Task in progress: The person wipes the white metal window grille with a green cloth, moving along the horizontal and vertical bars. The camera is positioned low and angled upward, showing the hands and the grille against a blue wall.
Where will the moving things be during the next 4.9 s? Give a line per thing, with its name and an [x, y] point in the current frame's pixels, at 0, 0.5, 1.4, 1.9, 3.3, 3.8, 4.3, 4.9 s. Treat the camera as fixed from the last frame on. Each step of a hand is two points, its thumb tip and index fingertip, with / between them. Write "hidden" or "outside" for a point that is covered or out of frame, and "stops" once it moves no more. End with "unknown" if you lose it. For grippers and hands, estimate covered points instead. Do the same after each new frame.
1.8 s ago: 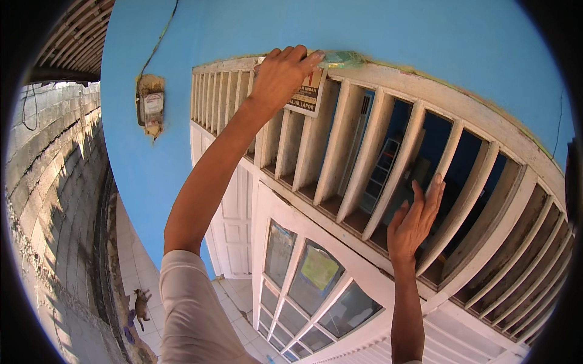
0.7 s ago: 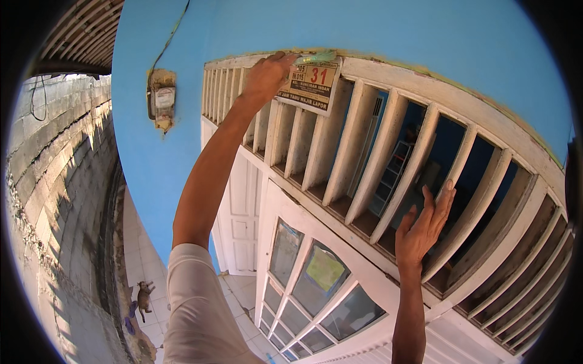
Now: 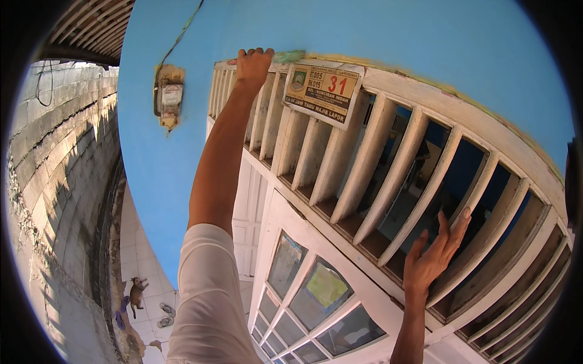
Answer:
green paintbrush: [278, 57] [290, 60] [299, 79] [283, 94] [236, 189] [286, 255] [328, 179] [320, 195]
left hand: [260, 62]/[266, 55] [273, 69]/[278, 62] [278, 96]/[287, 84] [266, 105]/[272, 97] [235, 203]/[234, 200] [282, 250]/[303, 244] [275, 330]/[288, 327] outside

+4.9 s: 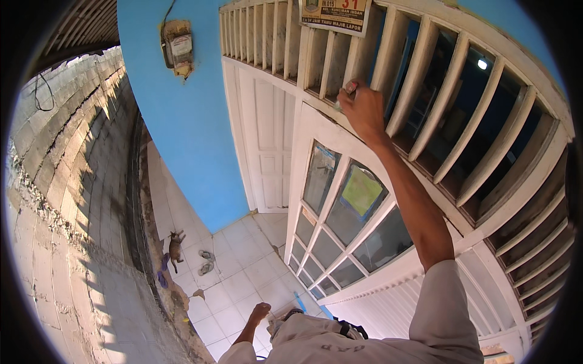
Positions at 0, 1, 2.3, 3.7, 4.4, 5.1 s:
green paintbrush: [344, 96] [304, 69] [315, 75] [286, 73] [388, 123] [392, 119]
left hand: [270, 307]/[271, 308] [262, 328]/[261, 330] [253, 338]/[254, 338] [247, 321]/[248, 321] [254, 305]/[255, 305] [288, 276]/[289, 274]
right hand: [342, 92]/[349, 90] [310, 80]/[307, 71] [306, 60]/[321, 67] [287, 75]/[291, 72] [391, 121]/[396, 123] [393, 117]/[396, 115]

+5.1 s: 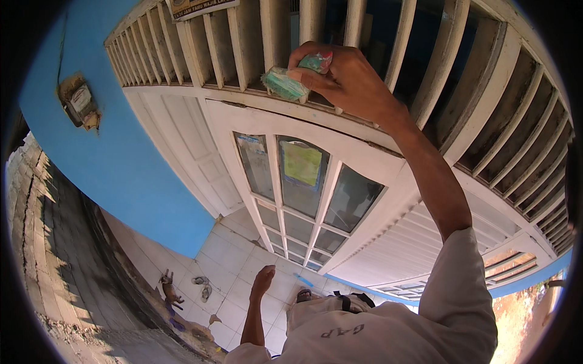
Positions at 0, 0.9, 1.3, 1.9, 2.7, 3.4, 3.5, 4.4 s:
green paintbrush: [296, 78] [412, 134] [378, 125] [397, 159] [410, 252] [455, 249] [486, 245] [456, 182]
left hand: [274, 271]/[274, 268] [283, 291]/[283, 288] [306, 247]/[309, 241] [349, 191]/[356, 180] [389, 225]/[389, 220] [371, 259]/[375, 257] [363, 256]/[370, 249] [339, 269]/[345, 262]
right hand: [296, 76]/[300, 71] [413, 138]/[414, 132] [378, 137]/[385, 126] [395, 171]/[405, 160] [415, 253]/[418, 244] [454, 254]/[460, 247] [490, 254]/[494, 246] [455, 174]/[454, 182]

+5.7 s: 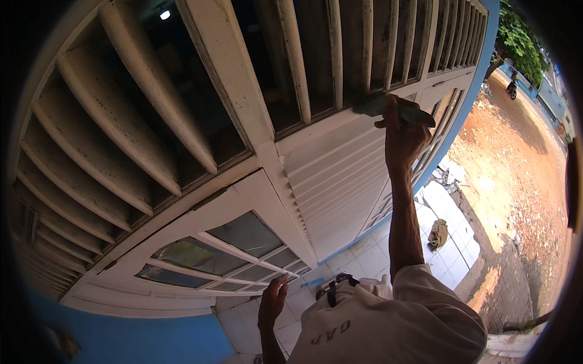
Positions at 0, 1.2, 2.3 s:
green paintbrush: [387, 108] [433, 93] [453, 94]
left hand: [286, 286]/[286, 276] [179, 137]/[165, 96] [176, 136]/[163, 102]
right hand: [387, 98]/[389, 97] [439, 87]/[432, 90] [449, 90]/[447, 90]

